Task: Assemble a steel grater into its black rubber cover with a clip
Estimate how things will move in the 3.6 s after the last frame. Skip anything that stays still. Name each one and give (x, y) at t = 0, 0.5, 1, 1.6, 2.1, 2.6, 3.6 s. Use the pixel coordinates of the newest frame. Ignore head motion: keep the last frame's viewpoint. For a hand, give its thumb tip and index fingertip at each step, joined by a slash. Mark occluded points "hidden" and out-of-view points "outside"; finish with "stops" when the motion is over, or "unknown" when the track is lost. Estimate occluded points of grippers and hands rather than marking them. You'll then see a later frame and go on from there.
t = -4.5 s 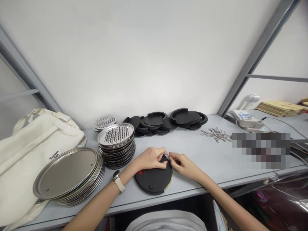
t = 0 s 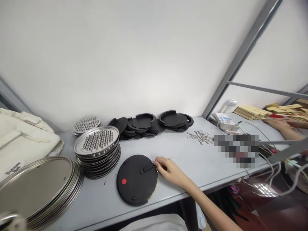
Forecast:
round black rubber cover with red dot: (137, 180) (139, 176) (138, 174) (139, 171) (141, 167) stops
small metal wire clip: (154, 162) (153, 158) (152, 149) (153, 144) (149, 142) (152, 142) (151, 145)
right hand: (156, 162)/(161, 169) (153, 155)/(160, 161) (152, 147)/(157, 155) (154, 142)/(158, 149) (151, 141)/(154, 146) (154, 140)/(156, 147) (152, 145)/(157, 151)

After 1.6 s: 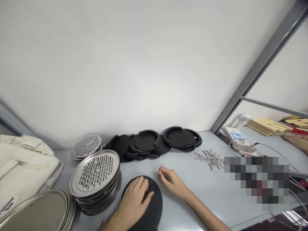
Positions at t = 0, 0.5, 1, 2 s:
round black rubber cover with red dot: (141, 205) (144, 198) stops
left hand: (149, 190)/(148, 192) (152, 180)/(150, 182) (152, 181)/(150, 184) (154, 183)/(156, 176)
right hand: (159, 171)/(163, 179) (156, 169)/(159, 175) (159, 169)/(161, 176) (157, 174)/(162, 181)

